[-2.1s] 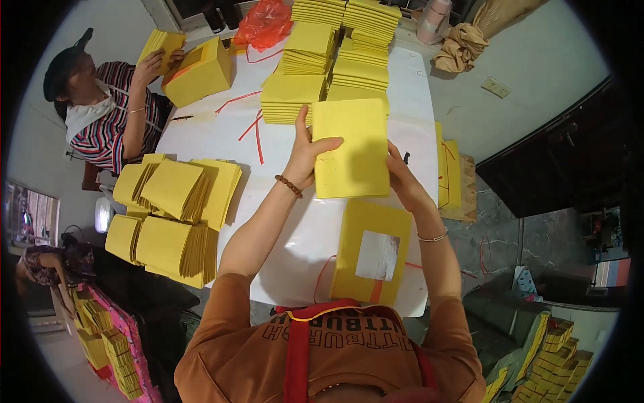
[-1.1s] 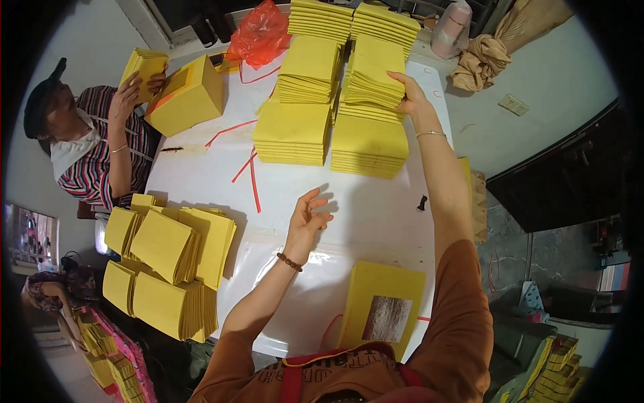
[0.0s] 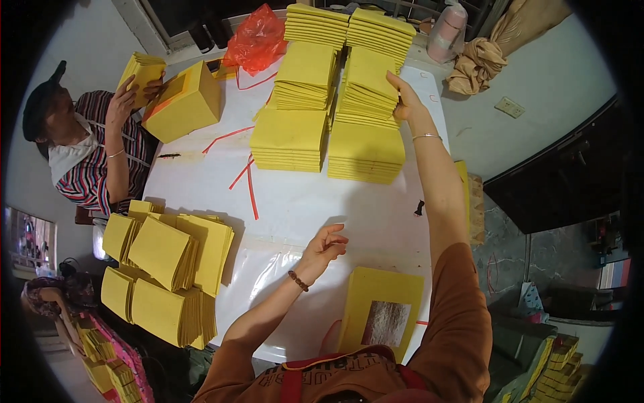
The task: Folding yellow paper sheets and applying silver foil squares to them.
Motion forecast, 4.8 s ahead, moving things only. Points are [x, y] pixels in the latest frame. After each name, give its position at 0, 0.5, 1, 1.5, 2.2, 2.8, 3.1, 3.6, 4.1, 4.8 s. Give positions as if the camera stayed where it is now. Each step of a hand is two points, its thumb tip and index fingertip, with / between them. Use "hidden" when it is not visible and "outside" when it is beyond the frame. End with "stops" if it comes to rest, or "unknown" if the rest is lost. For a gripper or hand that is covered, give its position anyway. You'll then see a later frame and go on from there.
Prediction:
thick stack of yellow sheets with silver foil: [381, 314] [381, 314] [381, 314] [380, 312] [372, 317] [373, 326] stops
left hand: [341, 247]/[342, 227] [343, 254]/[346, 235] [338, 297]/[335, 278] [351, 318]/[342, 293] [339, 319]/[323, 293] [328, 326]/[322, 304] [347, 355]/[363, 344] [356, 346]/[356, 341] [354, 340]/[353, 337] [346, 342]/[356, 331]
right hand: [386, 72]/[377, 76] [410, 73]/[414, 85] [451, 241]/[446, 229] [421, 315]/[420, 297] [409, 321]/[414, 301] [410, 337]/[411, 316] [393, 342]/[389, 330] [408, 337]/[389, 332] [411, 334]/[393, 324] [391, 335]/[392, 322]

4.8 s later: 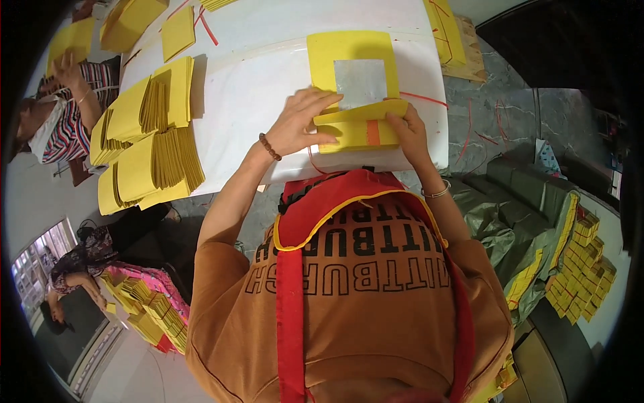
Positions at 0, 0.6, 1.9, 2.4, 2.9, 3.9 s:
thin bundle of yellow sheets: [354, 83] [355, 106] [359, 93] [355, 92] [352, 91] [350, 78]
left hand: [332, 125]/[339, 110] [328, 138]/[336, 127] [351, 90]/[342, 66] [366, 114]/[368, 82] [340, 109]/[330, 71] [327, 91]/[336, 69]
right hand: [387, 117]/[385, 104] [382, 144]/[378, 129] [387, 102]/[394, 86] [346, 114]/[351, 85] [337, 109]/[349, 80] [398, 81]/[410, 61]

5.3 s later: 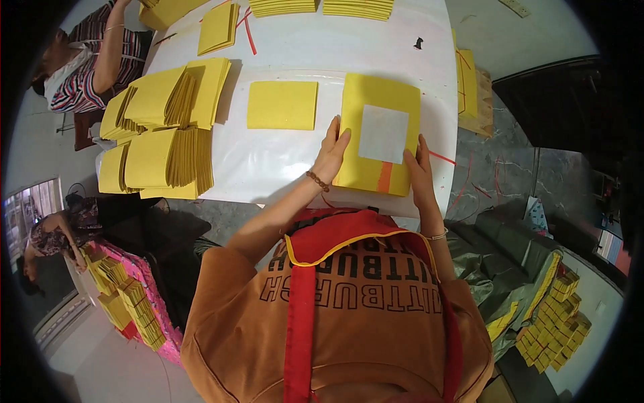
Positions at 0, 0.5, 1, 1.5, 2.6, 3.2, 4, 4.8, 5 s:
left hand: [346, 132]/[336, 119] [352, 189]/[364, 158] [355, 170]/[358, 165] [353, 160]/[353, 157] [357, 158]/[361, 144] [345, 156]/[356, 138] [348, 156]/[359, 143] [350, 136]/[345, 133] [348, 135]/[347, 131]
right hand: [407, 151]/[417, 136] [397, 167]/[394, 154] [413, 155]/[397, 153] [414, 165]/[399, 149] [392, 167]/[398, 145] [395, 170]/[400, 145] [412, 164]/[408, 147] [400, 155]/[405, 140] [399, 154]/[405, 140]

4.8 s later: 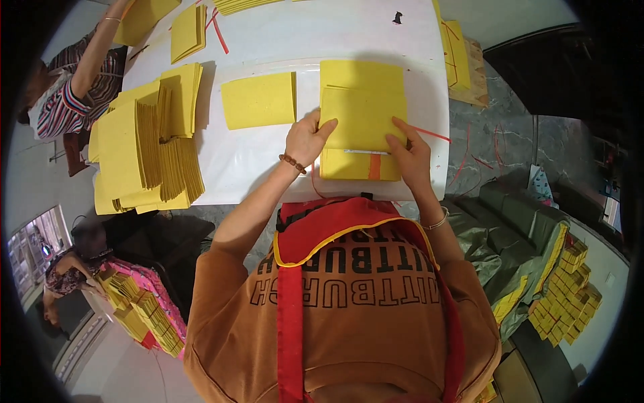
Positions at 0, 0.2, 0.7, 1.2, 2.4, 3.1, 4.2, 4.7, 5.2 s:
thin bundle of yellow sheets: [363, 119] [363, 119] [363, 120] [363, 121] [317, 77] [265, 100] [259, 100] stops
left hand: [335, 123]/[330, 120] [333, 122]/[332, 118] [332, 123]/[330, 125] [371, 151]/[383, 121] [313, 110]/[322, 81] [276, 124]/[277, 97] [345, 174]/[357, 149] [347, 152]/[347, 147] [342, 151]/[343, 150]
right hand: [389, 138]/[394, 121] [389, 137]/[393, 121] [387, 139]/[392, 124] [387, 140]/[391, 125] [431, 135]/[432, 119] [414, 134]/[411, 121] [390, 146]/[386, 136] [404, 134]/[392, 132] [405, 132]/[393, 129]

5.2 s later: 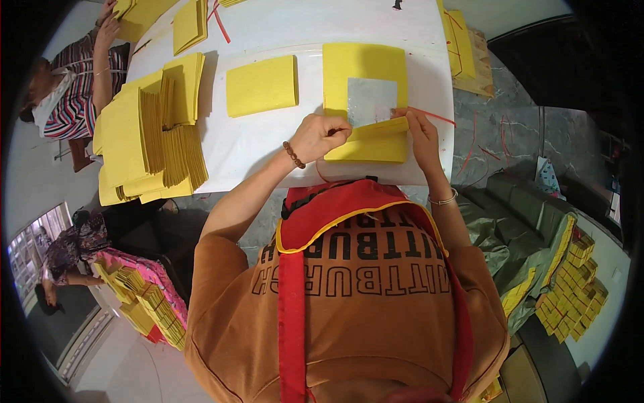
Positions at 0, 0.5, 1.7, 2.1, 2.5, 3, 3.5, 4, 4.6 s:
thin bundle of yellow sheets: [365, 94] [365, 95] [364, 107] [360, 107] [358, 107] [356, 106] [359, 104] [267, 79] [267, 86]
left hand: [344, 133]/[346, 133] [344, 128]/[345, 129] [334, 107]/[330, 110] [331, 106]/[324, 98] [372, 125]/[375, 98] [359, 127]/[365, 103] [355, 134]/[366, 111] [266, 100]/[274, 73] [262, 110]/[274, 82]
right hand: [409, 114]/[396, 111] [401, 123]/[399, 113] [392, 118]/[398, 103] [391, 114]/[395, 100] [391, 117]/[395, 101] [355, 122]/[361, 89] [393, 96]/[397, 73] [442, 112]/[440, 101] [430, 108]/[427, 99]

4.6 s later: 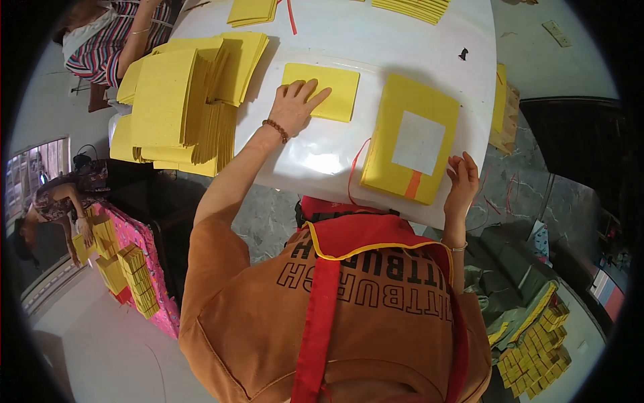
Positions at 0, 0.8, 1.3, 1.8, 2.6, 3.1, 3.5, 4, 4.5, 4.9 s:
left hand: [306, 113]/[328, 90] [357, 122]/[357, 98] [378, 186]/[394, 164] [383, 177]/[396, 167] [383, 171]/[390, 168] [379, 188]/[394, 182] [387, 182]/[395, 174] [385, 165]/[388, 163] [387, 160]/[389, 147] [374, 173]/[394, 151]
right hand: [463, 162]/[463, 152] [449, 163]/[456, 148] [424, 177]/[424, 165] [449, 167]/[431, 160] [456, 166]/[435, 154] [466, 161]/[445, 146] [464, 161]/[445, 147] [450, 164]/[445, 147] [430, 168]/[442, 145] [426, 177]/[431, 159]

